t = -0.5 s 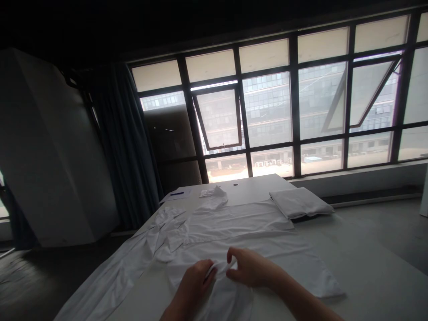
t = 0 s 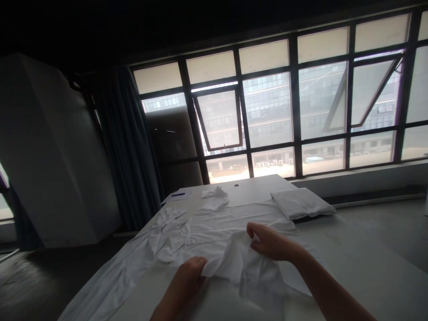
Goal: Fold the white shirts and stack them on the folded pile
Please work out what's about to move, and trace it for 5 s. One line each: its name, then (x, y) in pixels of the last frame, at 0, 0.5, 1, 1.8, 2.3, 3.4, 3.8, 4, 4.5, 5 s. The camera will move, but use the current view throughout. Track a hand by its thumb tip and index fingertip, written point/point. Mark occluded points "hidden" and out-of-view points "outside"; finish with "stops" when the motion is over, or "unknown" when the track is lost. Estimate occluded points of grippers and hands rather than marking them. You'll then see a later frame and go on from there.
white long-sleeved shirt: (239, 243) (239, 244) (240, 244) (239, 247) (239, 253) (238, 257) (236, 256) (237, 255) (237, 258) (238, 269)
left hand: (200, 277)/(210, 269) (193, 254)/(192, 259) (195, 265)/(195, 264) (167, 291)/(165, 288) (168, 281)/(170, 274) (171, 285)/(175, 274) (224, 294)/(229, 289) (237, 309)/(239, 274) (241, 316)/(243, 285) outside/(249, 313)
right hand: (256, 244)/(250, 240) (264, 218)/(260, 213) (255, 268)/(249, 231) (236, 282)/(231, 280) outside unknown

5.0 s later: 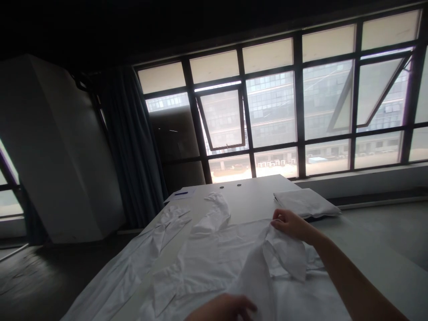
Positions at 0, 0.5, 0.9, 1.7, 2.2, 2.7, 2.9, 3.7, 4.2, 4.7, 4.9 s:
left hand: outside/(254, 311) (243, 297)/(242, 279) (242, 297)/(243, 279) (240, 296)/(241, 281) (239, 296)/(242, 277) (239, 296)/(244, 271) (239, 297)/(244, 272) (247, 307)/(252, 281) (254, 315)/(265, 297) outside/(253, 280) outside/(252, 279)
right hand: (271, 223)/(274, 224) (280, 230)/(286, 240) (291, 257)/(287, 254) (281, 241)/(282, 238) (294, 254)/(292, 245) (281, 227)/(284, 218) (282, 235)/(280, 228) (277, 231)/(277, 226) (256, 245)/(256, 233) (275, 236)/(278, 228) (278, 234)/(276, 229)

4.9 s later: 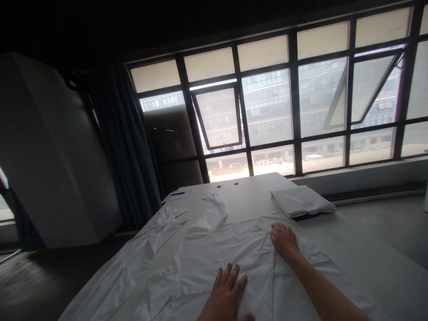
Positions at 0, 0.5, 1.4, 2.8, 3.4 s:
white long-sleeved shirt: (241, 264) (245, 263) (248, 263) (249, 262) (251, 259)
left hand: outside/(247, 278) (244, 302)/(242, 273) (248, 240)/(246, 241) (249, 240)/(249, 238) (259, 229)/(254, 227)
right hand: (273, 232)/(272, 227) (260, 241)/(263, 228) (263, 247)/(263, 245) (284, 232)/(285, 234) (279, 232)/(281, 232)

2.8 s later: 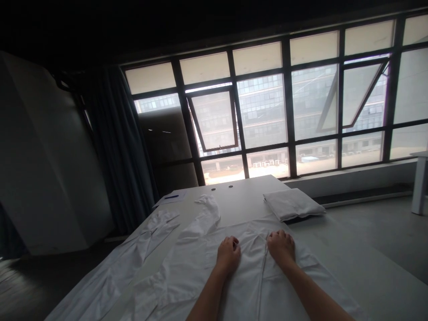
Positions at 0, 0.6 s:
left hand: (237, 245)/(238, 244) (248, 234)/(243, 232)

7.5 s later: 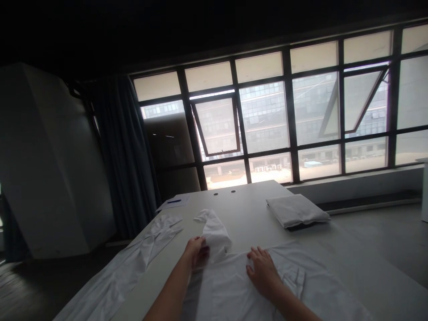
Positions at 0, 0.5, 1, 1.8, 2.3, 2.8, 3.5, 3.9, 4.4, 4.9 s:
white long-sleeved shirt: (246, 286) (247, 289) (248, 284) (255, 284) (249, 287) (242, 287) (235, 288) (235, 290) stops
left hand: (208, 235)/(206, 236) (194, 279)/(187, 281) (210, 239)/(201, 238) (194, 282)/(195, 282) unknown
right hand: (250, 267)/(248, 257) (251, 259)/(248, 257) (250, 262)/(248, 258) (253, 249)/(250, 253) (242, 274)/(241, 262) (239, 260)/(238, 258) (221, 245)/(224, 246) (221, 243)/(225, 245) (223, 247)/(222, 244) (222, 254)/(219, 251)

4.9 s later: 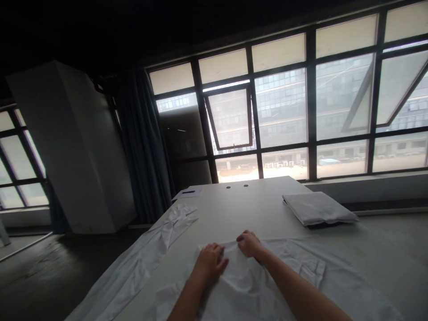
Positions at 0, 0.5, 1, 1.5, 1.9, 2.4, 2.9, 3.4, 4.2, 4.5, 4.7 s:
white long-sleeved shirt: (254, 281) (255, 277) (259, 277) (254, 265) (254, 264) (255, 266) (256, 267) stops
left hand: (224, 256)/(223, 247) (228, 260)/(221, 243) (235, 291)/(224, 266) (227, 259)/(218, 244) (240, 271)/(243, 259) (247, 281)/(251, 266) (257, 286)/(259, 275) (254, 270)/(259, 272) (254, 283)/(263, 284) (246, 281)/(255, 279) (246, 284)/(254, 278)
right hand: (241, 244)/(237, 241) (274, 261)/(268, 250) (306, 278)/(303, 258) (286, 248)/(286, 232) (285, 266)/(287, 263) (280, 318)/outside (315, 271)/(315, 275) (312, 304)/(301, 273) (313, 290)/(310, 284) (315, 286)/(311, 287) (324, 295)/(321, 291)

